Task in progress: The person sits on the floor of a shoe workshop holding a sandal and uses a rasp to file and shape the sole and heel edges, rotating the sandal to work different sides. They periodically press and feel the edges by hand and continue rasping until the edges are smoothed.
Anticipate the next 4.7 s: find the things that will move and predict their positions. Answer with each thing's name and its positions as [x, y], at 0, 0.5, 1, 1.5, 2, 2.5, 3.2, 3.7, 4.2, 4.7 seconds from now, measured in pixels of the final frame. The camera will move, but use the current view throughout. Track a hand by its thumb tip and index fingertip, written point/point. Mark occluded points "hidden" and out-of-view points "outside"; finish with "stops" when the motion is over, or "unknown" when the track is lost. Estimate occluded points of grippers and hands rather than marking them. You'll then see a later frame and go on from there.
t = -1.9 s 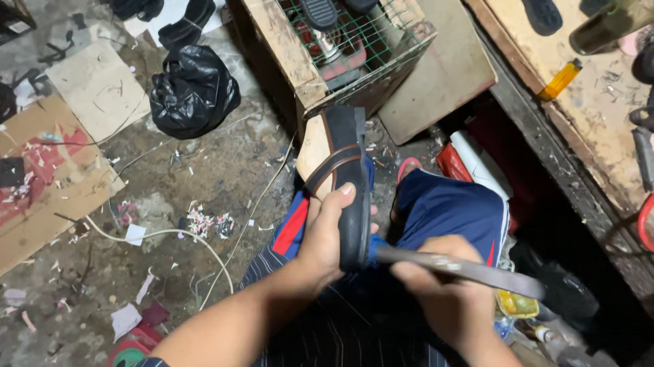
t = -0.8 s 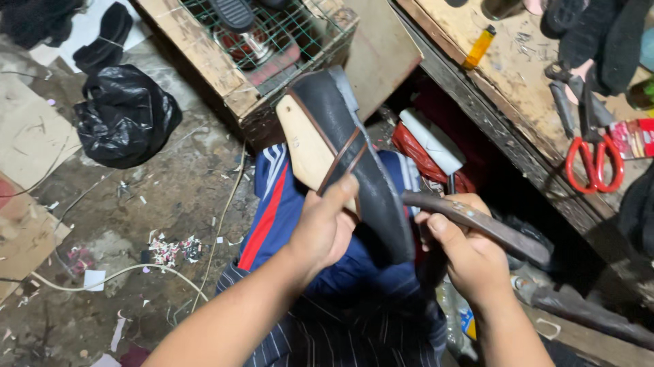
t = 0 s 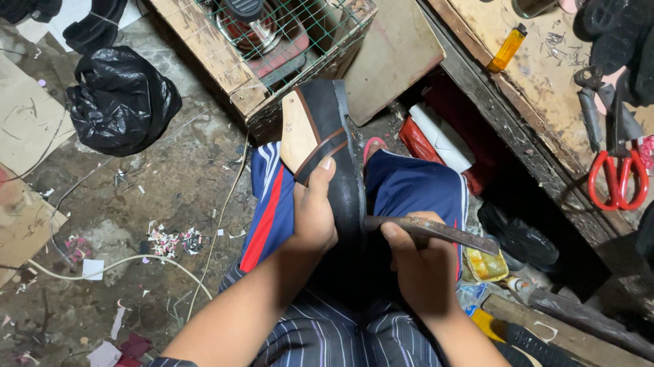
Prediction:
black sandal with brown strap on wooden last: [329, 161] [333, 169] [339, 171] [363, 167] [370, 192] [367, 190] [365, 192] [361, 189] [365, 194] [369, 195]
metal cobbler's hammer with wooden handle: [427, 230] [427, 211] [423, 176] [457, 228] [472, 223] [484, 201] [429, 147] [396, 140] [400, 128] [408, 131]
left hand: [327, 163]/[333, 140] [331, 171]/[335, 144] [339, 177]/[346, 156] [369, 212]/[386, 174] [339, 140]/[330, 139] [339, 134]/[328, 138] [339, 136]/[326, 140] [336, 136]/[324, 141] [342, 140]/[328, 142] [344, 139]/[329, 148]
right hand: [389, 227]/[393, 229] [388, 209]/[395, 210] [390, 177]/[387, 193] [417, 277]/[406, 218] [441, 231]/[445, 205] [443, 217]/[449, 215] [394, 181]/[398, 169] [371, 173]/[393, 160] [370, 168]/[378, 161] [383, 161]/[381, 158]

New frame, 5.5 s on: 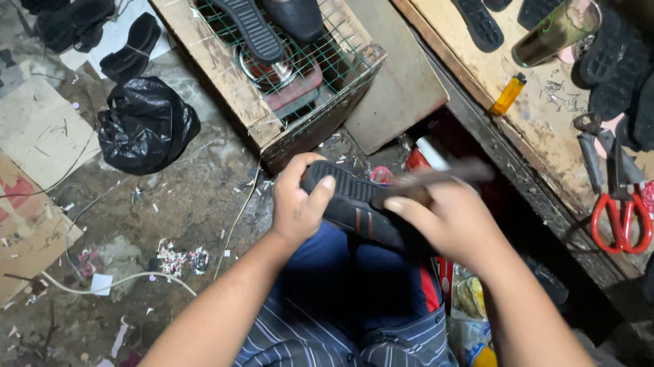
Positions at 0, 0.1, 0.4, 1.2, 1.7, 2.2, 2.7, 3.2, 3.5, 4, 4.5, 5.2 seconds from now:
black sandal with brown strap on wooden last: [366, 209] [372, 219] [379, 231] [383, 229] [380, 232] [384, 225] [380, 228] [383, 234] [382, 236] [385, 235] stops
metal cobbler's hammer with wooden handle: [429, 181] [466, 246] [440, 247] [415, 228] [505, 249] outside [417, 257] outside [610, 288] [600, 337] [451, 276] [441, 257]
left hand: [331, 182]/[325, 166] [334, 209]/[323, 185] [344, 225]/[328, 207] [342, 214]/[326, 199] [338, 218]/[325, 202] [354, 252]/[360, 208] [347, 247]/[356, 209] [370, 262]/[386, 213] [368, 267]/[411, 201] [369, 265]/[411, 201] [369, 258]/[412, 198] [333, 251]/[333, 199]
right hand: [400, 213]/[408, 203] [427, 265]/[431, 256] [422, 313]/[427, 308] [416, 300]/[426, 280] [425, 312]/[435, 302] outside/[532, 351] [419, 305]/[436, 303] [503, 351]/[507, 334] [532, 342]/[528, 329] [516, 361]/[509, 355] [440, 325]/[444, 323] [440, 309]/[450, 283]

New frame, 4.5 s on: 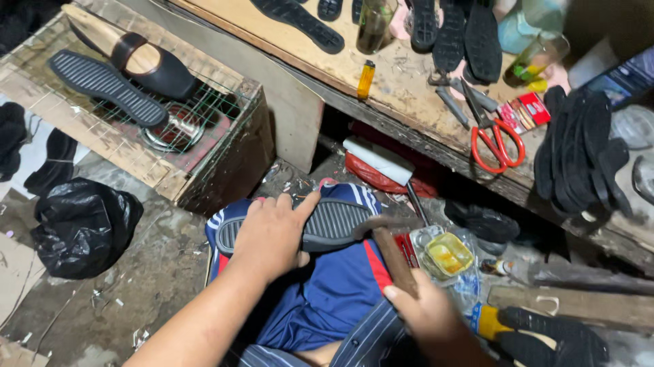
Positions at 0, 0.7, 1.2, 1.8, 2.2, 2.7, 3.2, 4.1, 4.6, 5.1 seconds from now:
black sandal with brown strap on wooden last: [301, 226] [300, 226] [295, 225] [296, 224] [278, 233] [251, 271] [245, 267] [246, 266] [250, 269] [254, 268]
metal cobbler's hammer with wooden handle: [388, 245] [371, 231] [336, 223] [452, 279] [440, 242] [323, 224] [279, 204] [299, 239] [309, 225] [293, 219]
left hand: [301, 257]/[316, 188] [258, 263]/[243, 215] [258, 261]/[245, 220] [259, 260]/[245, 219] [247, 266]/[237, 225] [242, 212]/[249, 216] [239, 207]/[245, 213] [251, 200]/[252, 209] [255, 197]/[259, 208] [253, 195]/[255, 212]
right hand: [394, 293]/[399, 291] [385, 278]/[389, 251] [345, 272]/[363, 259] [327, 281]/[340, 272] [386, 268]/[391, 242] [296, 249]/[304, 251] [259, 240]/[270, 238] [270, 247]/[279, 233] [271, 239]/[291, 227] [258, 232]/[271, 218]

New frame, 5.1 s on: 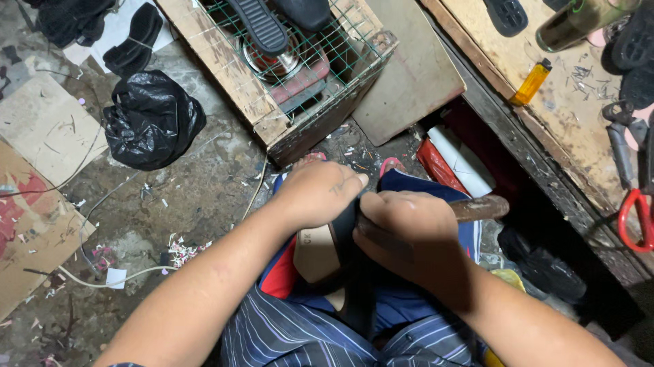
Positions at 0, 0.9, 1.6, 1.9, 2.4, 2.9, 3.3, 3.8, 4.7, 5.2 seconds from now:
black sandal with brown strap on wooden last: [335, 255] [333, 258] [352, 258] [349, 253] [364, 275] [386, 329] [409, 354] [385, 362] [391, 337] [393, 357]
metal cobbler's hammer with wooden handle: [409, 232] [429, 239] [436, 223] [430, 215] [495, 318] outside outside outside outside outside
left hand: [362, 181]/[349, 195] [354, 202]/[363, 189] [369, 220]/[383, 206] [367, 219]/[377, 207] [378, 296]/[390, 220] [399, 353]/[414, 286] outside/[441, 309] outside/[416, 313] outside/[441, 313] outside/[428, 329]
right hand: [363, 228]/[384, 221] [376, 237]/[397, 232] [392, 217]/[417, 214] [391, 218]/[411, 213] [420, 284]/[454, 298] [429, 345]/[467, 349] outside outside outside outside

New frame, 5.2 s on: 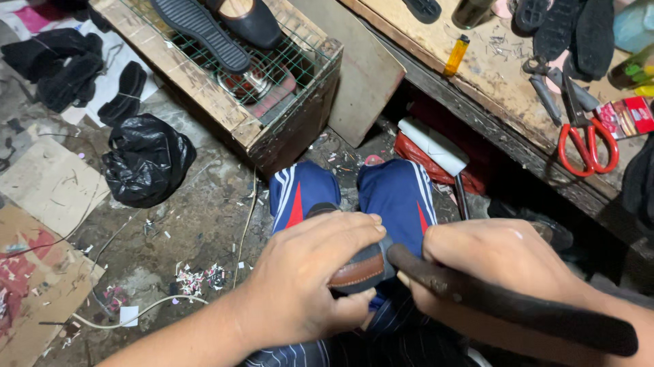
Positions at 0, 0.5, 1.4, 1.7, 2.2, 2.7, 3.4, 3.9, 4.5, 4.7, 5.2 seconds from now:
black sandal with brown strap on wooden last: [356, 265] [315, 230] [352, 229] [354, 241] [350, 236] [362, 246] [370, 233] [356, 232] [351, 227] stops
metal cobbler's hammer with wooden handle: [490, 298] [454, 242] [485, 273] [473, 295] [470, 316] [518, 248] [463, 215] [446, 199] [432, 201] [425, 199] [423, 225]
left hand: [362, 300]/[375, 232] [322, 259]/[334, 192] [353, 260]/[373, 193] [361, 277]/[382, 209] [364, 292]/[389, 235] [380, 228]/[397, 199] [396, 196]/[408, 196] [376, 187]/[389, 189] [373, 184]/[383, 186] stops
right hand: [430, 297]/[456, 281] [394, 239]/[409, 235] [426, 274]/[418, 231] [427, 287]/[412, 262] [445, 289]/[434, 282] [459, 250]/[443, 220] [432, 222]/[421, 199] [414, 208]/[405, 187] [399, 207]/[394, 184] [405, 210]/[395, 200] [395, 223]/[388, 204]

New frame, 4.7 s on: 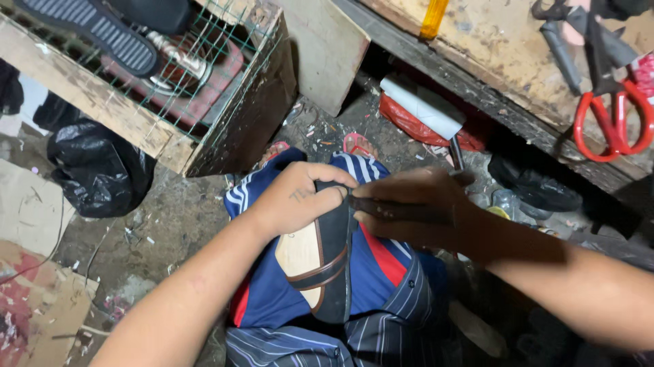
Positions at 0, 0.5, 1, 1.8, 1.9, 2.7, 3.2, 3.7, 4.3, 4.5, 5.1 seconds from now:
black sandal with brown strap on wooden last: [319, 253] [319, 252] [317, 254] [307, 269] [289, 273] [345, 325] [295, 211] [322, 221] [322, 219] [321, 214] [324, 212]
metal cobbler's hammer with wooden handle: [402, 211] [403, 239] [421, 223] [403, 248] [414, 251] hidden hidden [426, 290] [398, 290] [394, 283] [407, 282]
left hand: [338, 195]/[351, 191] [339, 192]/[354, 188] [334, 192]/[349, 183] [314, 236]/[323, 192] [294, 244]/[293, 185] outside/[327, 348] [281, 265]/[328, 233] [309, 227]/[337, 220] [312, 224]/[339, 216] [312, 222]/[337, 217] [314, 235]/[340, 220]
right hand: [377, 230]/[366, 212] [368, 241]/[360, 214] [380, 225]/[382, 219] [369, 241]/[382, 237] [388, 258]/[400, 249] [411, 338]/[350, 289] [350, 305]/[345, 242] [414, 306]/[415, 273] [367, 286]/[396, 285] [358, 277]/[385, 279] [377, 286]/[406, 281]

